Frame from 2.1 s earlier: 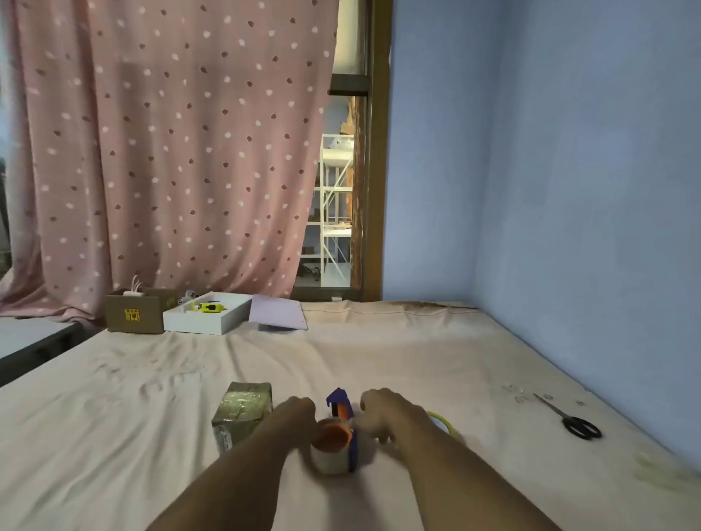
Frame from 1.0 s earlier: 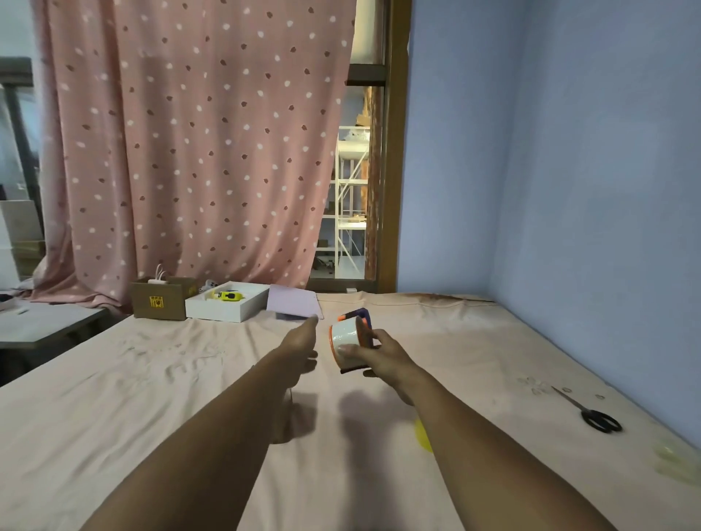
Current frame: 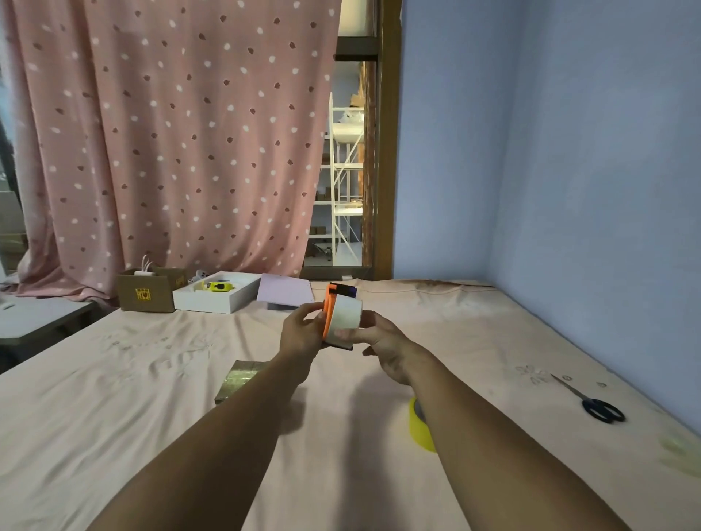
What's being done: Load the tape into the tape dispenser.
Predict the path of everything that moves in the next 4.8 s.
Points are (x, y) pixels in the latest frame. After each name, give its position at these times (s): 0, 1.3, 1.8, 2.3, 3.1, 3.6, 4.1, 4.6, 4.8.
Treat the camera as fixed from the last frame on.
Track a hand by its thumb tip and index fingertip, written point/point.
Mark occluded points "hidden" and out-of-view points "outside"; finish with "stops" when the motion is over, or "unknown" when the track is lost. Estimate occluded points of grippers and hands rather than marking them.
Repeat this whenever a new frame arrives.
orange and blue tape dispenser: (334, 310) (304, 327) (312, 327) (321, 339) (301, 324) stops
nearly empty whitish tape roll: (345, 317) (355, 382) (350, 395) stops
yellow tape roll: (424, 425) (424, 425) (424, 425) (417, 434) (312, 338) (311, 341) (315, 341) (305, 345) (304, 344)
left hand: (326, 313)/(325, 309) (289, 329)/(311, 335) (301, 329)/(306, 332) (301, 337)/(315, 342) (293, 324)/(311, 319) (286, 312)/(311, 305) (284, 310)/(308, 326) (281, 309)/(314, 318) (276, 308)/(308, 315)
right hand: (334, 332)/(345, 319) (344, 395)/(372, 363) (364, 384)/(394, 364) (427, 423)/(423, 420) (338, 339)/(332, 336) (327, 344)/(324, 341) (335, 336)/(328, 332) (325, 339)/(319, 337) (326, 339)/(317, 336)

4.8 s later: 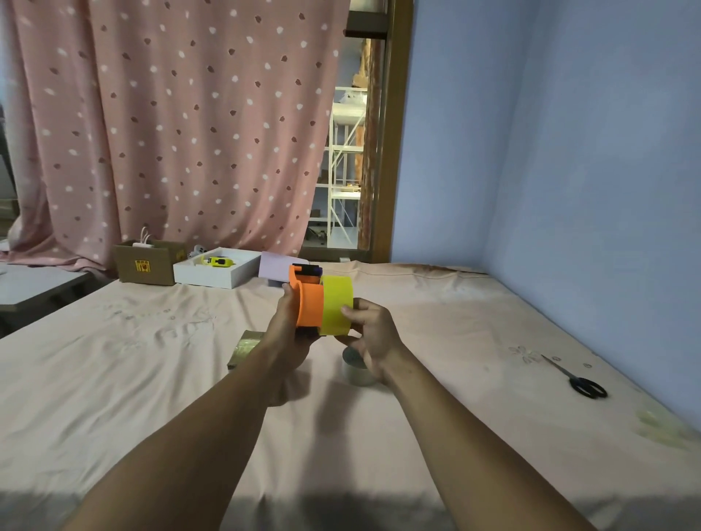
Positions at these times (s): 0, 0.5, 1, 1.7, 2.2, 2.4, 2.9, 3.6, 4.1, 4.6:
yellow tape roll: (337, 304) (311, 310) (299, 301) (313, 316) (306, 318) (307, 320) (314, 314) (316, 319) (315, 327) (313, 328)
left hand: (290, 280)/(318, 289) (278, 284)/(315, 298) (288, 284)/(318, 290) (298, 287)/(323, 294) (295, 285)/(326, 299) (298, 289)/(331, 302) (302, 284)/(327, 293) (304, 287)/(334, 300) (305, 295)/(338, 314) (305, 297)/(337, 313)
right hand: (340, 310)/(332, 307) (323, 316)/(313, 308) (299, 284)/(307, 282) (320, 265)/(320, 273) (324, 269)/(319, 271) (327, 279)/(321, 272) (332, 269)/(334, 263) (339, 268)/(326, 269) (335, 280)/(328, 279) (313, 318)/(316, 290)

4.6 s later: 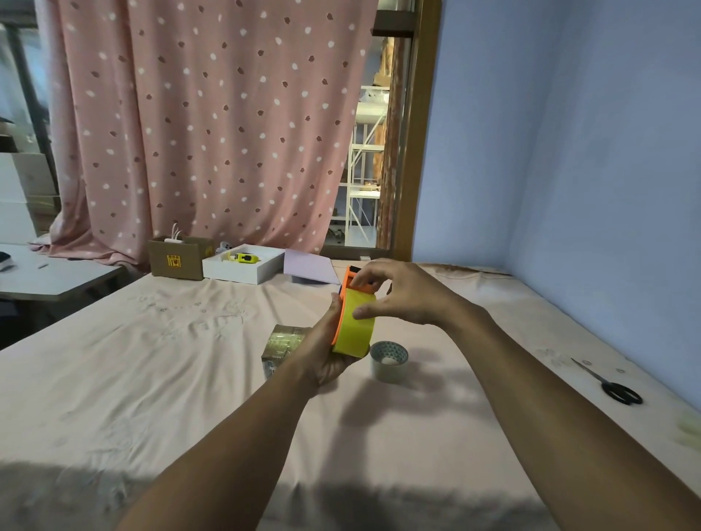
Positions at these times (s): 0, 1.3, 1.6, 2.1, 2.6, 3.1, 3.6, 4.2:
orange and blue tape dispenser: (349, 300) (358, 308) (365, 317) (370, 337) stops
yellow tape roll: (355, 323) (357, 337) (361, 348) (360, 366) (363, 367) (357, 373) (354, 364) (345, 373)
left hand: (337, 293)/(368, 310) (346, 302)/(379, 328) (352, 314)/(384, 338) (353, 331)/(385, 358) (356, 335)/(384, 362) (355, 346)/(386, 368) (354, 344)/(387, 362) (363, 363)/(381, 371)
right hand: (350, 313)/(351, 286) (362, 294)/(369, 291) (371, 302)/(380, 301) (377, 317)/(385, 313) (381, 312)/(388, 309) (380, 306)/(388, 304) (386, 289)/(393, 291) (398, 282)/(407, 282)

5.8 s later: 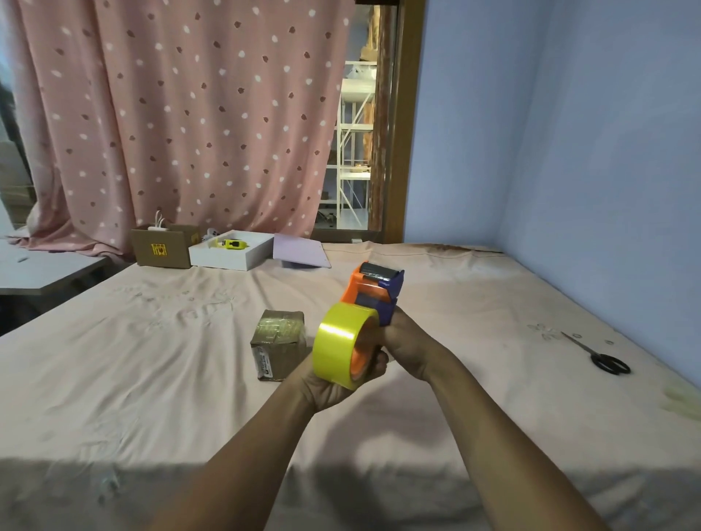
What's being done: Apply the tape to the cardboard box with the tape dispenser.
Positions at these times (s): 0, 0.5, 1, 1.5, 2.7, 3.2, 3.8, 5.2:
orange and blue tape dispenser: (368, 303) (404, 293) (382, 301) (371, 314) (357, 312) (364, 304) (364, 299) (386, 316)
yellow tape roll: (346, 345) (385, 327) (383, 333) (400, 327) (387, 315) (395, 310) (394, 306) (407, 331)
small taped cardboard box: (279, 344) (279, 344) (311, 349) (353, 353) (353, 353) (353, 353) (353, 353) (358, 349)
left hand: (379, 351)/(382, 346) (281, 301)/(280, 323) (297, 333)/(297, 350) (318, 329)/(316, 346) (305, 335)/(320, 330) (312, 336)/(310, 330) (299, 348)/(307, 351) (333, 318)/(345, 329)
right hand: (355, 334)/(348, 318) (387, 320)/(377, 297) (379, 325)/(376, 293) (382, 317)/(366, 293) (365, 308)/(347, 290) (376, 306)/(357, 284) (377, 302)/(358, 282) (399, 326)/(380, 301)

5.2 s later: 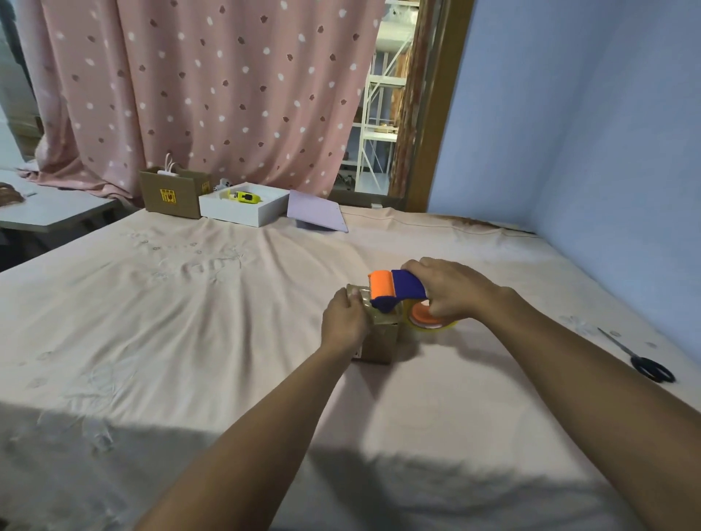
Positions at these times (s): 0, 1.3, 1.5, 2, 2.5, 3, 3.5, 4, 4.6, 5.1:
orange and blue tape dispenser: (407, 292) (453, 322) (466, 328) (444, 334) (433, 323) (429, 317) (424, 321) (435, 329) (449, 358) (451, 348)
nearly empty whitish tape roll: (411, 316) (411, 316) (411, 316) (411, 316) hidden hidden hidden hidden (477, 314) (557, 353)
yellow tape roll: (430, 312) (483, 345) (494, 355) (474, 356) (470, 338) (467, 304) (460, 302) (472, 341) (483, 371) (485, 367)
small taped cardboard box: (372, 325) (375, 327) (377, 327) (378, 330) (381, 335) stops
left hand: (349, 289)/(361, 302) (361, 290)/(368, 310) (361, 291)/(369, 312) (376, 301)/(375, 304) (405, 303)/(396, 296) (407, 301)/(397, 299) (400, 300)/(397, 302) (403, 300)/(399, 305) (404, 306)/(399, 298) (404, 306)/(400, 296)
right hand: (421, 306)/(403, 275) (470, 330)/(451, 304) (486, 340)/(465, 313) (460, 334)/(445, 316) (441, 317)/(440, 305) (431, 310)/(426, 292) (429, 314)/(423, 297) (445, 324)/(441, 313) (451, 355)/(449, 337) (467, 350)/(454, 331)

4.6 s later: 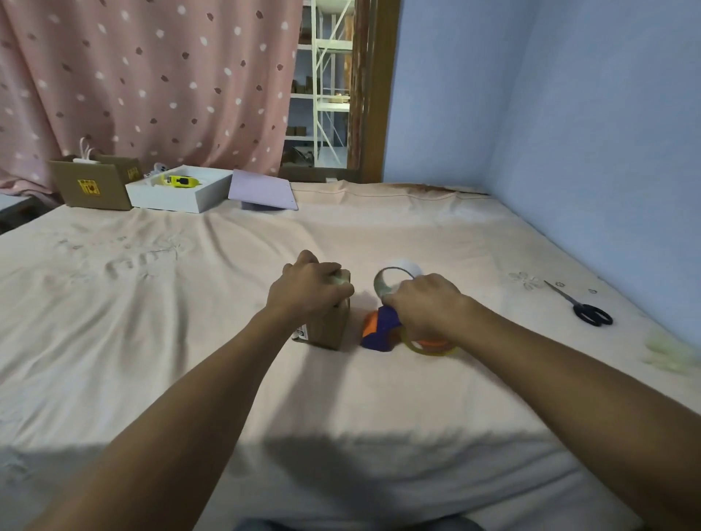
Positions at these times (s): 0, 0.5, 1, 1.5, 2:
orange and blue tape dispenser: (396, 328) (399, 318) (402, 314) (401, 282) (394, 303)
nearly empty whitish tape roll: (396, 281) (469, 315) stops
yellow tape roll: (430, 337) (433, 333) (434, 332) (413, 313) (384, 325)
small taped cardboard box: (324, 314) (326, 316) (321, 310) (285, 311) (261, 305)
left hand: (346, 281)/(343, 273) (345, 281)/(344, 271) (332, 278)/(330, 279) (305, 280)/(292, 268) (276, 269)/(274, 285)
right hand: (398, 325)/(396, 308) (414, 319)/(401, 301) (417, 317)/(401, 299) (411, 310)/(407, 289) (397, 315)/(401, 315)

